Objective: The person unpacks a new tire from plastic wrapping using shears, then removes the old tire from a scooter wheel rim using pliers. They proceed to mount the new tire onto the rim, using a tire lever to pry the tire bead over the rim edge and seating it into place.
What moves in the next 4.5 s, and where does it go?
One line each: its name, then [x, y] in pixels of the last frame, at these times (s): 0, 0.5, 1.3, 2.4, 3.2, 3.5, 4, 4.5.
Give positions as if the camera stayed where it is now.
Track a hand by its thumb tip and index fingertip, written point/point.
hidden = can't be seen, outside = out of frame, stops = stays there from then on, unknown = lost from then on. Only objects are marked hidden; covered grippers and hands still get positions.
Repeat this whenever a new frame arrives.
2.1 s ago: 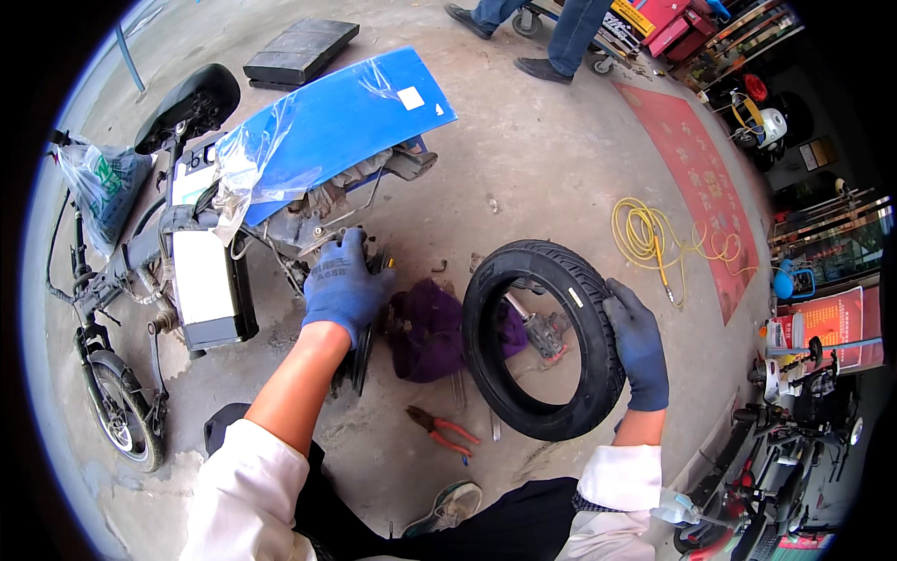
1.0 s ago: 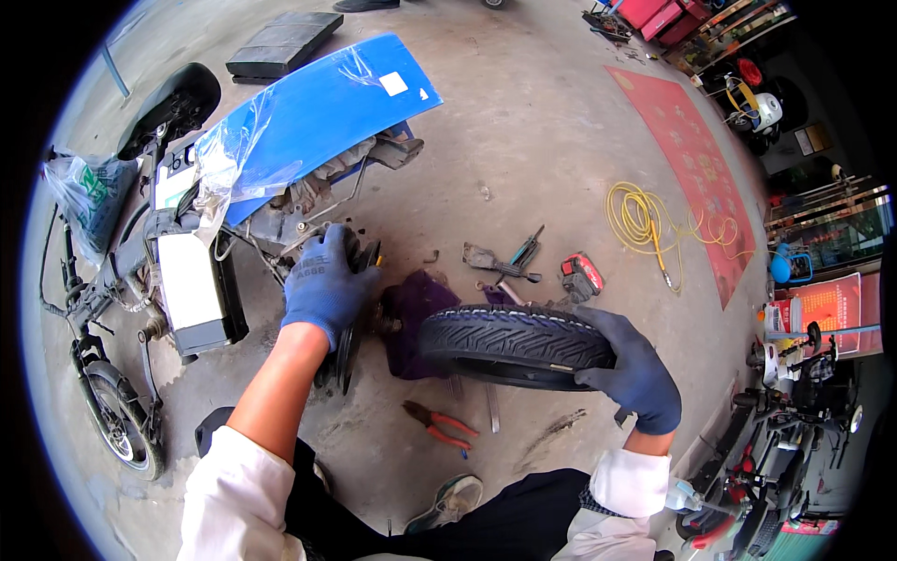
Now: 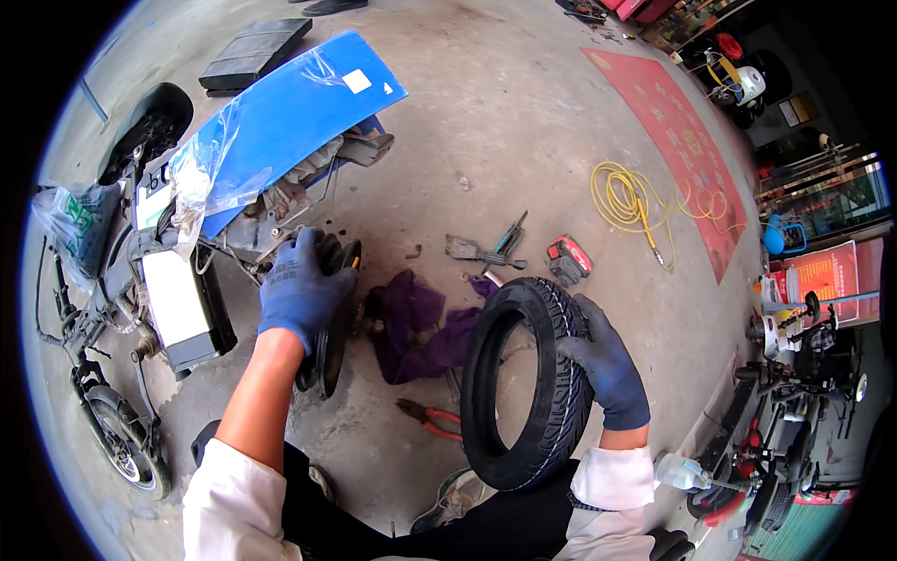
black rubber tire: [527, 383] [526, 377] [531, 372] [496, 383] [376, 376] [288, 352] [285, 347] [299, 353]
wheel rim with hub motor: [331, 320] [327, 319] [330, 319] [314, 326] [293, 347] [301, 348] [284, 381] [310, 378]
left hand: [346, 271]/[317, 235] [346, 270]/[315, 235] [355, 286]/[325, 241] [323, 357]/[302, 314] [264, 360]/[262, 308] [244, 356]/[247, 296] [251, 398]/[226, 325] [242, 422]/[214, 356]
right hand: [564, 342]/[570, 296] [575, 322]/[572, 288] [563, 320]/[557, 276] [555, 313]/[544, 282] [355, 417]/[422, 331] [218, 432]/[252, 380] [358, 361]/[360, 350] [396, 291]/[380, 287]

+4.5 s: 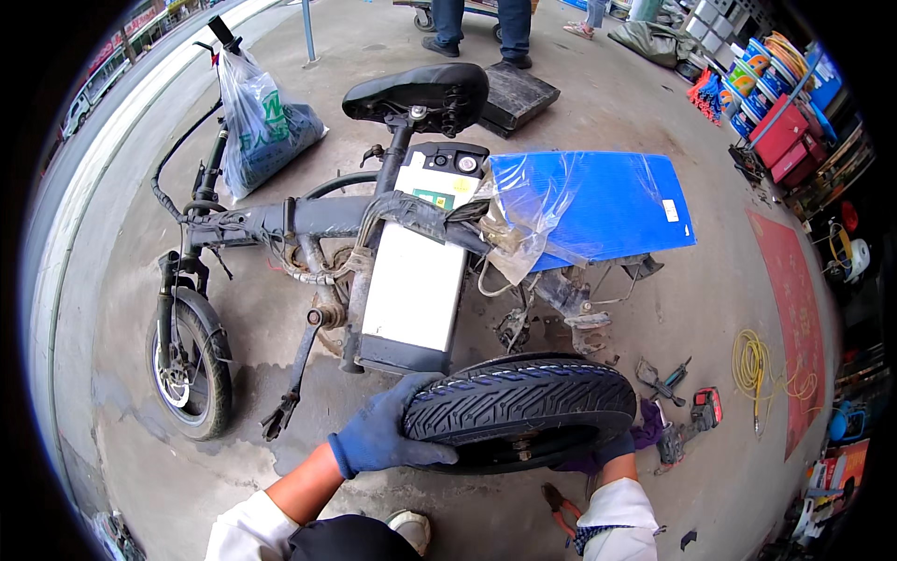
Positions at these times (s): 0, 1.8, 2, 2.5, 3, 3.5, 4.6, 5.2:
black rubber tire: [519, 414] [605, 246] [616, 238] [606, 299] [607, 300] [625, 290] [618, 299] [610, 290]
wheel rim with hub motor: [519, 440] [611, 236] [622, 229] [616, 300] [616, 303] [626, 295] [618, 306] [614, 297]
left hand: [455, 460]/[440, 377] [502, 142]/[518, 157] [500, 158]/[519, 171] [529, 235]/[523, 252] [536, 247]/[505, 259] [561, 217]/[536, 237] [527, 213]/[511, 243] [545, 204]/[505, 201]
right hand: [607, 392]/[590, 382] [689, 185]/[656, 192] [692, 181]/[658, 191] [684, 277]/[670, 281] [681, 301]/[667, 301] [705, 308]/[677, 311] [701, 351]/[684, 350] [680, 320]/[660, 322]

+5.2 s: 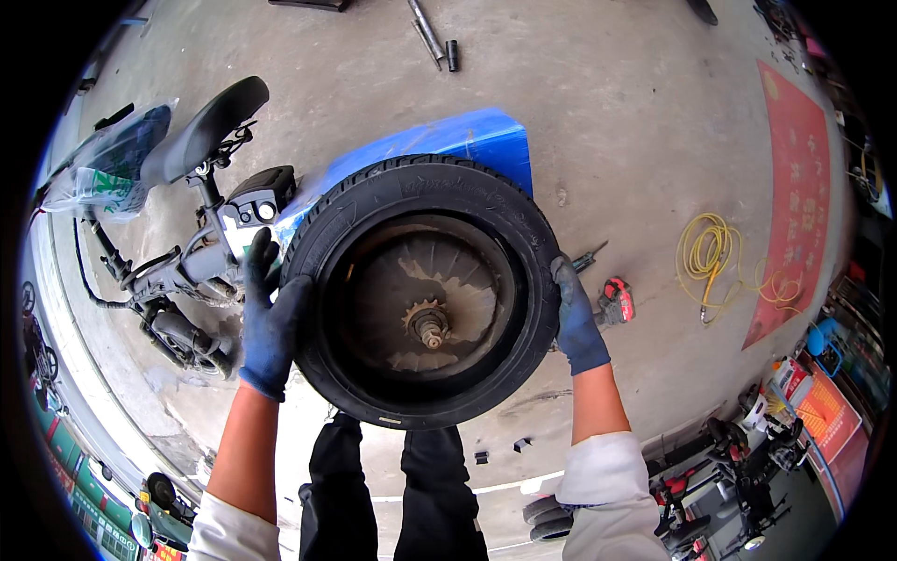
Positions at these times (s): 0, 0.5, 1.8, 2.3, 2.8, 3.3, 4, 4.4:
black rubber tire: [422, 292] [425, 291] [431, 303] [431, 300] [426, 305] [408, 305] [427, 315] [410, 311]
wheel rim with hub motor: [425, 302] [424, 300] [423, 311] [424, 306] [413, 311] [399, 316] [423, 319] [406, 315]
left hand: [303, 274]/[286, 239] [310, 250]/[311, 238] [317, 224]/[327, 219] [329, 229]/[324, 217] [310, 226]/[316, 221] [317, 232]/[312, 224] [356, 237]/[346, 230] [339, 230]/[329, 224]
right hand: [563, 266]/[546, 253] [560, 272]/[548, 257] [570, 318]/[546, 292] [558, 321]/[533, 296] [555, 336]/[529, 310] [525, 354]/[511, 332] [592, 448]/[575, 457] unknown

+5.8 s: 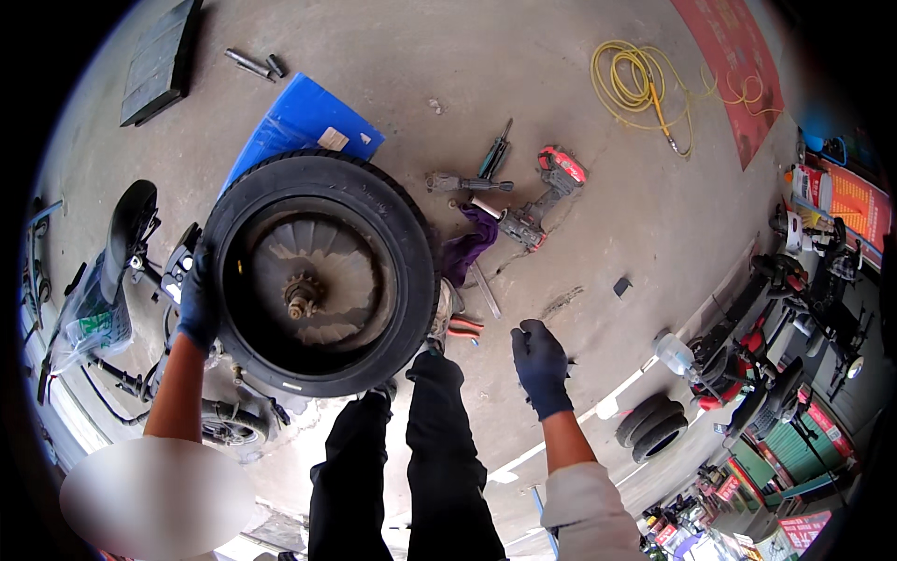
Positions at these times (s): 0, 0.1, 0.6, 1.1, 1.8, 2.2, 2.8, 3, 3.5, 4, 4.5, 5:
black rubber tire: [321, 273] [313, 274] [306, 288] [312, 287] [316, 274] [298, 279] [326, 275] [329, 276] [327, 285] [316, 286] [318, 284] [323, 282]
wheel rim with hub motor: [311, 280] [307, 284] [298, 299] [305, 299] [316, 272] [301, 285] [325, 281] [326, 287] [326, 292] [315, 294] [318, 294] [325, 293]
flat metal tire lever: [485, 290] [485, 290] [496, 296] [506, 302] [144, 314] [365, 185] [231, 310] [244, 304] [229, 315] [216, 337] [227, 351] [225, 335]
left hand: [196, 252]/[216, 237] [185, 259]/[205, 244] [180, 269]/[200, 259] [185, 271]/[202, 260] [244, 245]/[243, 246] [233, 241]/[246, 244] [231, 257]/[241, 253] [224, 262]/[236, 257] [225, 271]/[240, 267] [235, 277]/[246, 271] [226, 275]/[241, 277] [237, 282]/[244, 295]
right hand: [519, 334]/[526, 329] [511, 315]/[518, 312] [502, 338]/[506, 335] [514, 342]/[518, 345] [271, 312]/[297, 318] [480, 236]/[496, 252] [325, 400]/[324, 362] [297, 382]/[295, 354] [251, 388]/[253, 381] [229, 412]/[231, 424] [193, 404]/[199, 419] [190, 397]/[193, 393]

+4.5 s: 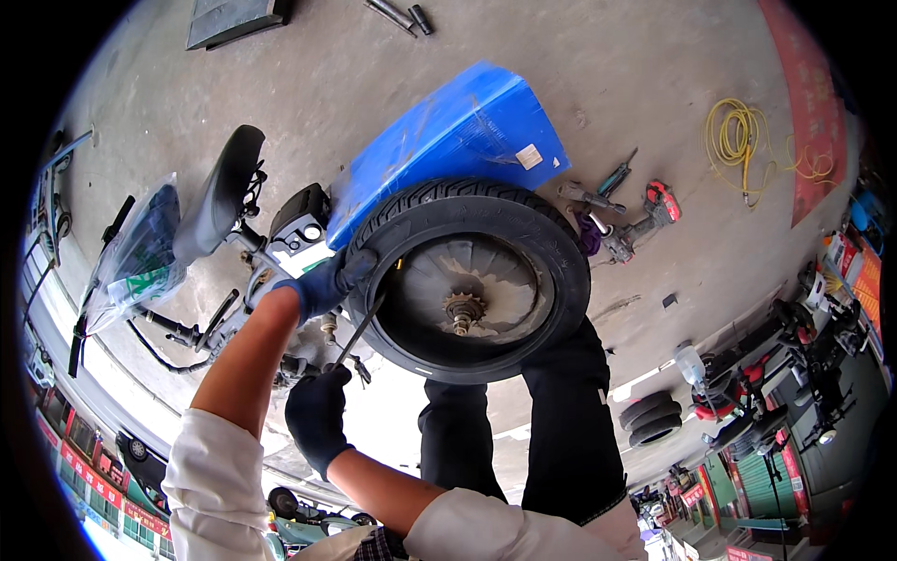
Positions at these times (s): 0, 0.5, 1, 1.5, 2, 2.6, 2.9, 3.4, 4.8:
wheel rim with hub motor: [467, 292] [468, 288] [465, 287] [469, 285] [470, 293] [475, 299] [476, 301] [474, 296] [483, 274]
flat metal tire lever: [357, 334] [351, 316] [426, 365] [433, 347] [387, 363] [379, 349] [388, 348] [421, 316] [481, 342]
left hand: [372, 262]/[365, 252] [378, 266]/[364, 269] [368, 265]/[371, 257] [352, 277]/[363, 276] [355, 280]/[370, 269] [372, 290]/[374, 285] [377, 289]/[378, 288] [371, 274]/[392, 272] [394, 321]/[405, 308]
right hand: [299, 379]/[306, 395] [294, 372]/[297, 367] [433, 429]/[429, 417] [455, 409]/[455, 396] [367, 419]/[368, 411] [324, 389]/[326, 404] [360, 368]/[352, 380] [370, 370]/[373, 370] [527, 384]/[522, 370]

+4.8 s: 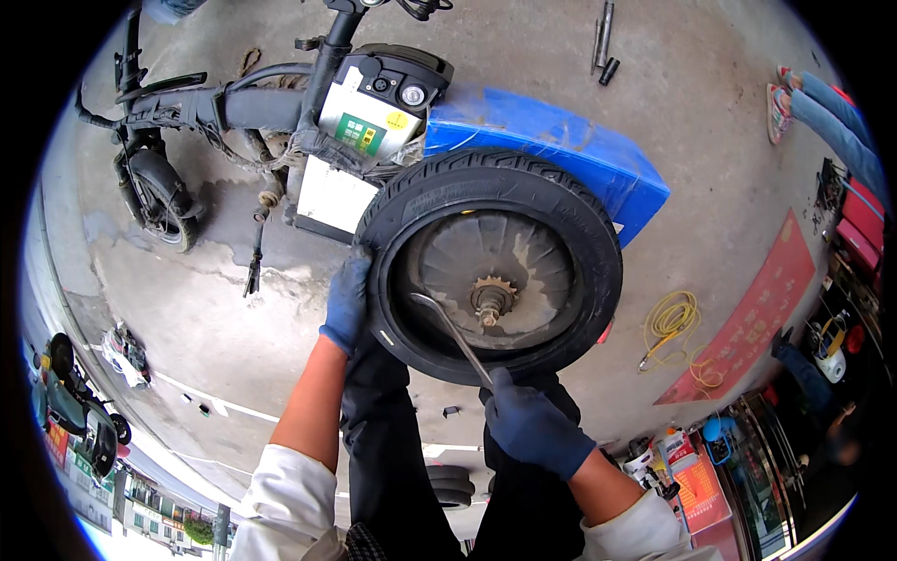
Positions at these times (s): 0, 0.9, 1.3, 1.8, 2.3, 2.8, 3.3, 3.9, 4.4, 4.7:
black rubber tire: [488, 266] [489, 271] [487, 263] [485, 263] [475, 253] [481, 258] [485, 374] [508, 315] [499, 274] [492, 280]
wheel rim with hub motor: [489, 279] [489, 285] [492, 281] [488, 290] [482, 278] [481, 274] [495, 324] [504, 352] [500, 291] [494, 297]
flat metal tire lever: [460, 341] [420, 350] [406, 374] [408, 364] [428, 363] [668, 272] [637, 325] [660, 287] [626, 258] [608, 271]
left hand: [364, 253]/[375, 248] [349, 253]/[386, 245] [355, 252]/[405, 243] [360, 262]/[408, 252] [372, 257]/[405, 253] [343, 252]/[369, 233] [311, 335]/[365, 329] [332, 276]/[376, 270] [402, 278]/[399, 242] [413, 288]/[409, 250]
right hand: [486, 407]/[491, 391] [405, 412]/[406, 398] [370, 428]/[376, 416] [358, 398]/[371, 398] [406, 384]/[409, 382] [633, 278]/[625, 265] [600, 360]/[587, 353] [632, 327]/[612, 313] [601, 277]/[593, 260] [595, 278]/[582, 262]

